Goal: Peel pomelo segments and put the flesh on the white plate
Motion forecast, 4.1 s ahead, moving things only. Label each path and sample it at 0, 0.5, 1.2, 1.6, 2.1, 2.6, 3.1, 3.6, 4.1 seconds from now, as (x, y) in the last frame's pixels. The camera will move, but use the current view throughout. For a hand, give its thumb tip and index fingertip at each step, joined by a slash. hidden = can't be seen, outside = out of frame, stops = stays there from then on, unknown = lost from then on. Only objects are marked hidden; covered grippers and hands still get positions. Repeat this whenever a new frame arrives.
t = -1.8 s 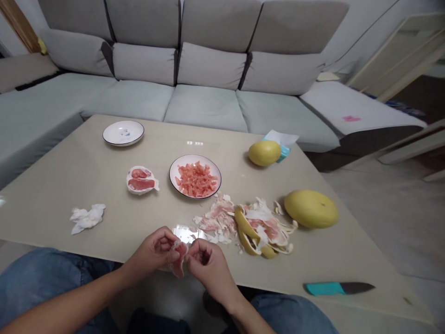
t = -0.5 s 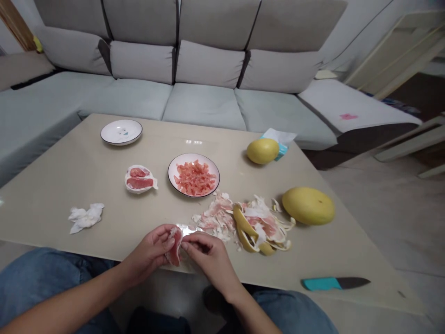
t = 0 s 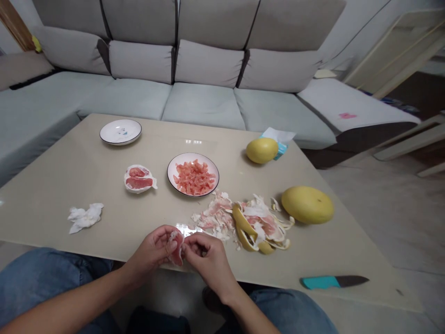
left hand: (180, 242)/(181, 238) (178, 245)/(185, 240) (176, 240)/(182, 239) (182, 252)/(183, 240) (180, 249)/(183, 249) (177, 247)/(178, 252) (179, 245)/(180, 247) (180, 247)/(181, 250) (180, 254)/(181, 256)
right hand: (183, 245)/(181, 250) (181, 248)/(182, 251) (186, 243)/(183, 243) (184, 241)/(185, 249) (185, 244)/(186, 253) (191, 242)/(192, 252) (181, 248)/(176, 243) (190, 253)/(180, 247) (219, 224)/(213, 223)

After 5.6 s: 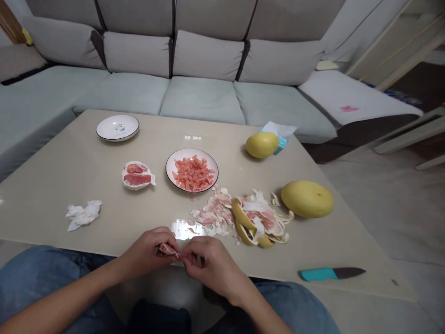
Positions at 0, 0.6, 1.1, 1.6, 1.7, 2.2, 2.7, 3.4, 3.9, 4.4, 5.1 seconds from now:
left hand: (177, 258)/(179, 256) (175, 260)/(177, 257) (176, 264)/(176, 261) (174, 265)/(176, 261) (175, 266)/(176, 262) (177, 264)/(179, 247) (179, 248)/(180, 241) (172, 243)/(174, 236) (174, 244)/(178, 232) (177, 242)/(180, 239) (173, 241)/(176, 235)
right hand: (190, 261)/(183, 266) (186, 261)/(180, 265) (185, 262)/(178, 266) (187, 265)/(178, 268) (189, 267)/(178, 269) (181, 260)/(177, 263) (182, 258)/(178, 262) (180, 247)/(180, 251) (176, 245)/(175, 248) (177, 244)/(176, 248) (183, 233)/(185, 240)

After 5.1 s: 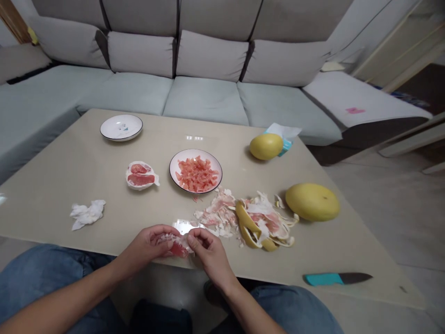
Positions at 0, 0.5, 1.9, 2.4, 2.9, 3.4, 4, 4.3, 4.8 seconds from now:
pink pomelo segment: (174, 246) (170, 243) (163, 259) (160, 261) (158, 259) (159, 254) (163, 257) (167, 250) (164, 234)
thin white pomelo membrane: (185, 241) (188, 236) (183, 239) (183, 241) (189, 234) (205, 220) hidden hidden hidden
left hand: (177, 243)/(180, 236) (174, 238)/(177, 233) (182, 239)/(178, 249) (182, 240)/(181, 249) (179, 238)/(179, 247) (177, 235)/(178, 244) (180, 238)/(178, 249) (176, 229)/(182, 237) (170, 234)/(170, 225)
right hand: (188, 234)/(189, 242) (194, 229)/(194, 234) (186, 234)/(185, 237) (185, 236)/(184, 236) (193, 229)/(193, 226) (210, 222)/(206, 220) (183, 246)/(178, 241) (196, 222)/(193, 222) (200, 205)/(194, 197)

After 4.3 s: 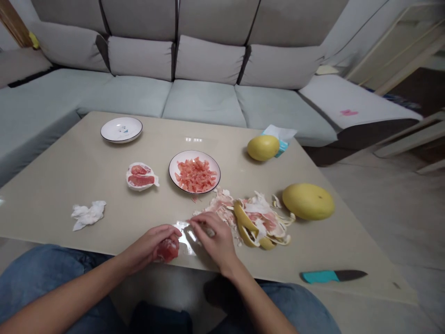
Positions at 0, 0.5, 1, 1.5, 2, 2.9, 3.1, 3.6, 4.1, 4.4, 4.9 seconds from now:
pink pomelo segment: (167, 249) (164, 233) (168, 237) (165, 237) (169, 240) (162, 239) (163, 233) (162, 239) (162, 241) stops
left hand: (176, 228)/(182, 236) (170, 232)/(170, 224) (176, 242)/(178, 231) (175, 242)/(177, 231) (175, 242)/(178, 232) (171, 241)/(175, 242) (171, 237)/(173, 238) (170, 246)/(172, 247) (168, 247)/(173, 246) (169, 248)/(177, 247) (170, 246)/(177, 248)
right hand: (195, 221)/(192, 221) (199, 205)/(193, 197) (183, 239)/(177, 234) (182, 236)/(179, 234) (181, 229)/(181, 230) (173, 236)/(173, 236) (174, 239)/(177, 226) (176, 247)/(166, 237) (175, 247)/(169, 238) (176, 244)/(172, 240) (180, 245)/(172, 241)

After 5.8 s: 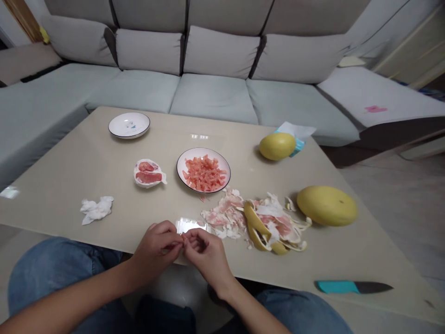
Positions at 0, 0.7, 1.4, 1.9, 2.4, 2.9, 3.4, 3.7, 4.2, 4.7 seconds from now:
pink pomelo segment: (170, 247) (168, 238) (163, 231) (161, 228) (162, 231) (164, 241) (163, 242) (161, 241) (158, 238) (159, 245)
left hand: (178, 243)/(184, 247) (181, 241)/(183, 244) (177, 233)/(177, 236) (173, 220)/(173, 217) (175, 226)/(180, 226) (179, 240)/(183, 236) (180, 239)/(181, 238) (176, 238)/(179, 240) (177, 236)/(179, 237) (176, 244)/(181, 242)
right hand: (182, 241)/(183, 241) (185, 235)/(182, 239) (184, 237)/(184, 238) (183, 240)/(182, 238) (189, 236)/(185, 234) (190, 241)/(182, 234) (190, 242)/(182, 235) (191, 244)/(183, 237) (187, 241)/(182, 238) (183, 244)/(179, 242)

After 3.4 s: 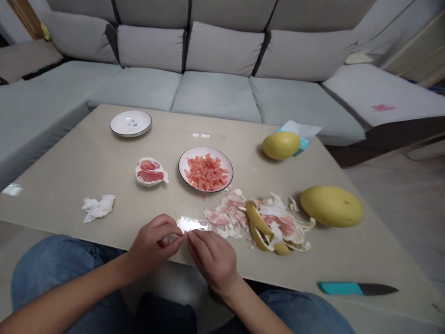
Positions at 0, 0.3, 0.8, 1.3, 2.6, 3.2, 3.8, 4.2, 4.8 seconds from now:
pink pomelo segment: (165, 241) (163, 240) (160, 237) (160, 244) (160, 232) (165, 240) (163, 232) (165, 238) (162, 226)
small chunk of pomelo flesh: (186, 237) (187, 237) (185, 236) (183, 239) (185, 239) (184, 238) (186, 238) (187, 240) (220, 212)
left hand: (182, 238)/(183, 237) (178, 237)/(181, 239) (179, 236)/(181, 236) (178, 243)/(183, 242) (174, 232)/(177, 235) (179, 237)/(183, 239) (179, 231)/(181, 235) (182, 237)/(184, 240) (176, 225)/(178, 229)
right hand: (192, 242)/(184, 235) (193, 244)/(185, 236) (189, 241)/(185, 238) (185, 243)/(181, 241) (184, 243)/(183, 241) (183, 239)/(181, 236) (186, 237)/(183, 235) (184, 239)/(185, 242) (218, 210)/(218, 211)

